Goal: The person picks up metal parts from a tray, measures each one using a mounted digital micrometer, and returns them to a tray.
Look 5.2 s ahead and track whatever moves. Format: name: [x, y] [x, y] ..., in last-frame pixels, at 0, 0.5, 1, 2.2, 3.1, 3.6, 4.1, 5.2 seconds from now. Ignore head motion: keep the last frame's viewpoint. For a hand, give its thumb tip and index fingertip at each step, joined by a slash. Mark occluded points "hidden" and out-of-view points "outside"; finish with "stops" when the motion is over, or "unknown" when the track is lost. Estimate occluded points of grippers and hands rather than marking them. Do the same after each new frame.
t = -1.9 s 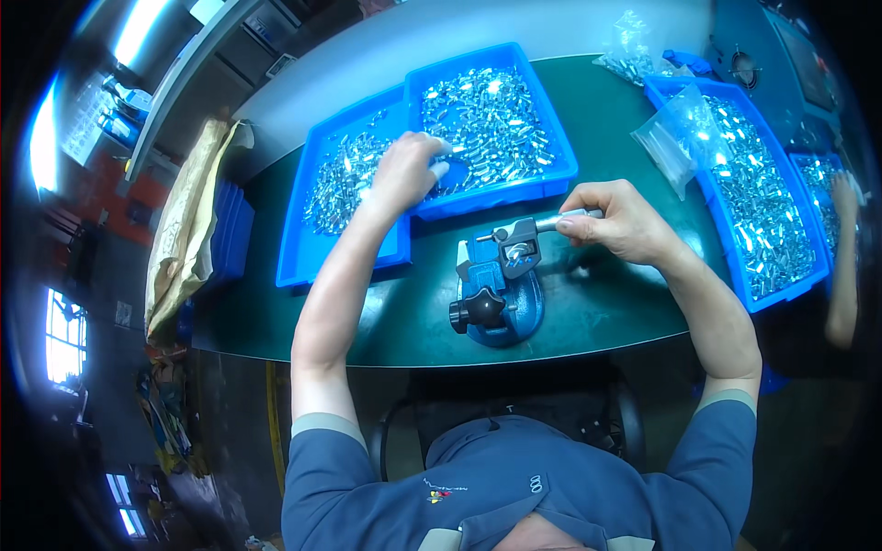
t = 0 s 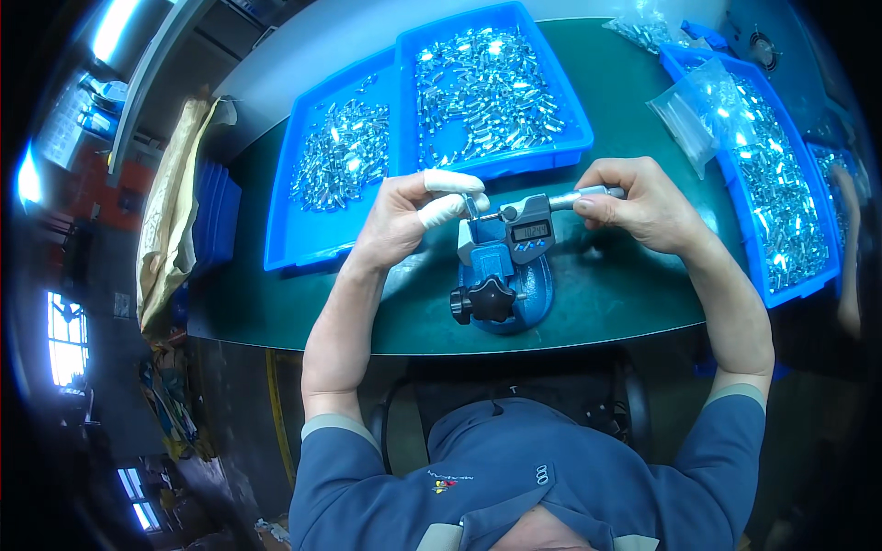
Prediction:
left hand: [463, 205]/[475, 188] [467, 205]/[477, 190] [467, 205]/[479, 192] [469, 200]/[481, 186] [469, 199]/[480, 186] [420, 140]/[412, 123] [457, 145]/[447, 136] [465, 206]/[470, 183]

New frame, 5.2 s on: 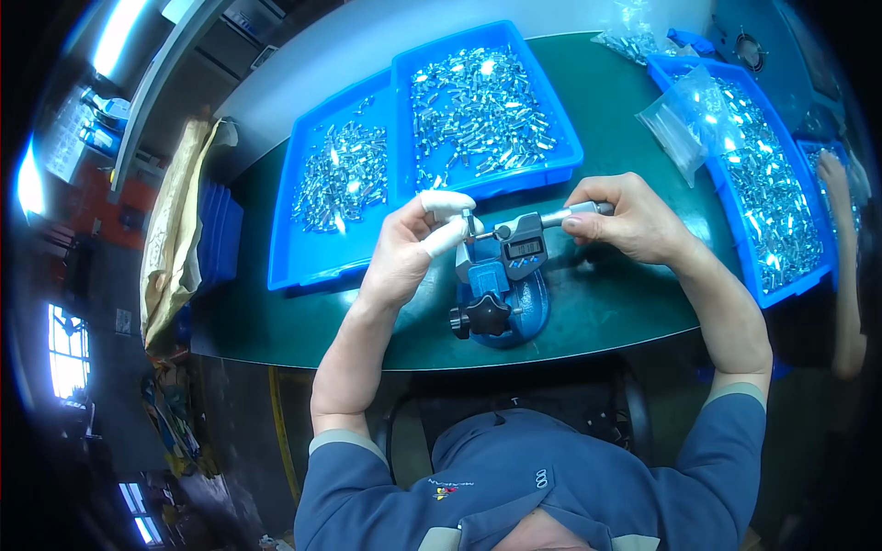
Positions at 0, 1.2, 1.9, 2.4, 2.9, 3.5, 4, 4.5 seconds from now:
left hand: [463, 225]/[467, 202] [463, 230]/[466, 207] [462, 218]/[473, 203] [464, 222]/[471, 207] [352, 165]/[346, 151] [437, 164]/[441, 144] [456, 225]/[460, 204] [460, 229]/[464, 206]

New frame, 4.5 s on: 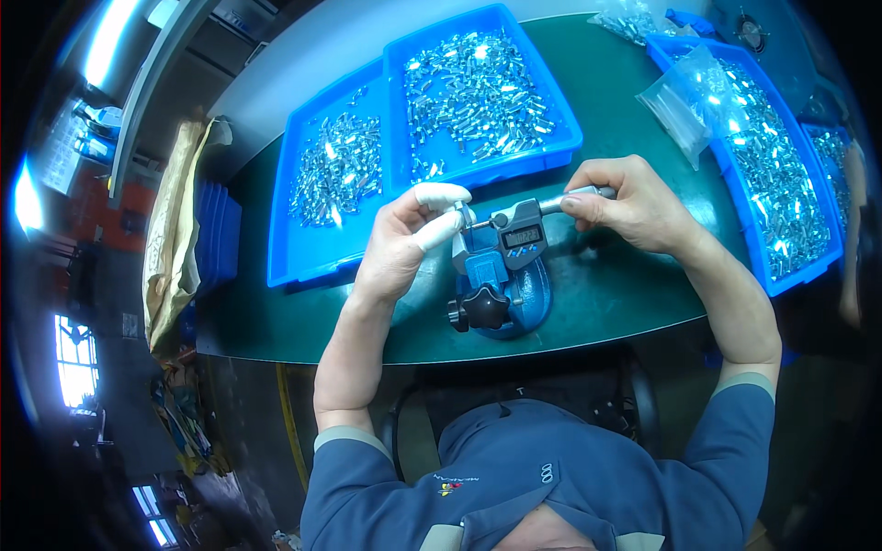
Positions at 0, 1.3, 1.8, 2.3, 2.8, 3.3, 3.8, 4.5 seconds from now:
left hand: [455, 219]/[459, 195] [461, 219]/[466, 196] [459, 214]/[468, 194] [459, 212]/[468, 193] [399, 174]/[402, 156] [456, 211]/[456, 193] stops

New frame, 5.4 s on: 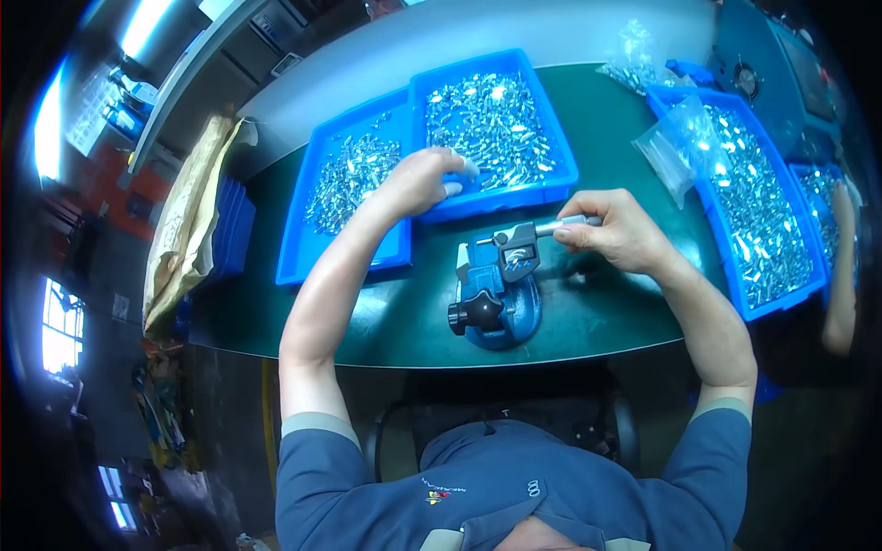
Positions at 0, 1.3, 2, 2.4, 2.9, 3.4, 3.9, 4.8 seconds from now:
small silver metal part: hidden [472, 235] [474, 236] [473, 235] [472, 235] [440, 205] hidden hidden
left hand: [457, 186]/[466, 166] [469, 240]/[471, 217] [467, 235]/[473, 218] [469, 235]/[472, 218] [470, 235]/[476, 218] [439, 209]/[442, 191] [404, 193]/[408, 180] [467, 230]/[471, 219]

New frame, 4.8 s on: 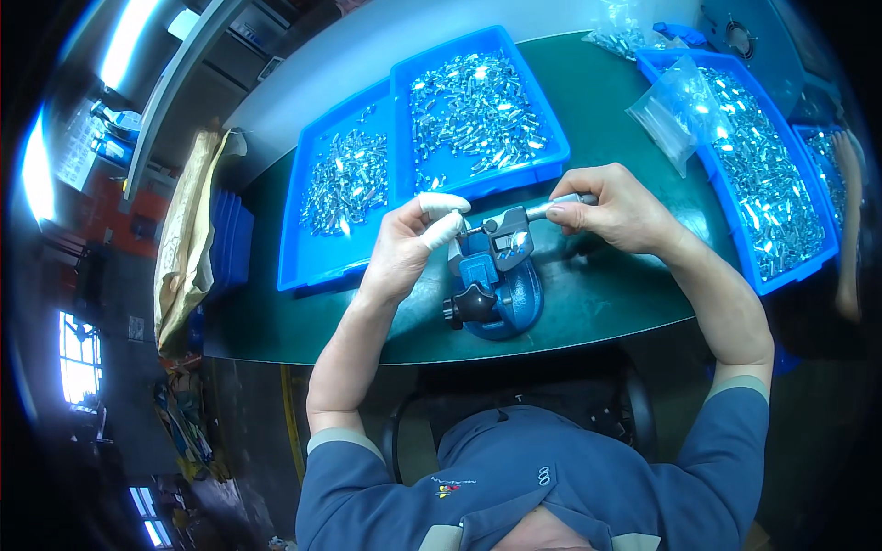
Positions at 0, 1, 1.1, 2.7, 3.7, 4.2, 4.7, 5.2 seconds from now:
left hand: [459, 219]/[463, 207] [455, 222]/[464, 206] [455, 223]/[464, 207] [372, 181]/[361, 165] [391, 196]/[377, 174] [409, 190]/[399, 169] [417, 192]/[410, 171] [412, 196]/[413, 176]
right hand: [551, 212]/[557, 217] [552, 212]/[561, 218] [552, 213]/[561, 217] [601, 236]/[619, 122] outside outside [530, 374]/[622, 243] [601, 70]/[581, 88]

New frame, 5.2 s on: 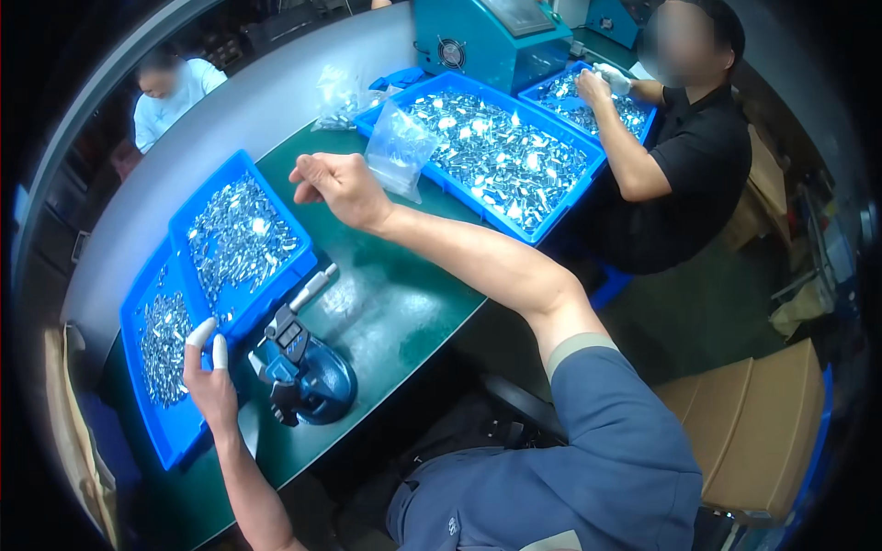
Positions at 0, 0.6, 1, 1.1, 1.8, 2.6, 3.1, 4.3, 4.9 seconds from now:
small silver metal part: hidden hidden hidden [225, 286] [253, 346] stops
left hand: [214, 341]/[208, 323] [251, 285]/[249, 267] [240, 284]/[237, 274] [226, 289]/[223, 280] [246, 342]/[244, 331] [250, 343]/[249, 334] [249, 345]/[248, 334] stops
right hand: [300, 163]/[297, 184] [330, 160]/[317, 185] [315, 180]/[307, 206] [311, 189]/[304, 214] [299, 226]/[302, 245] [321, 301]/[328, 292] stops

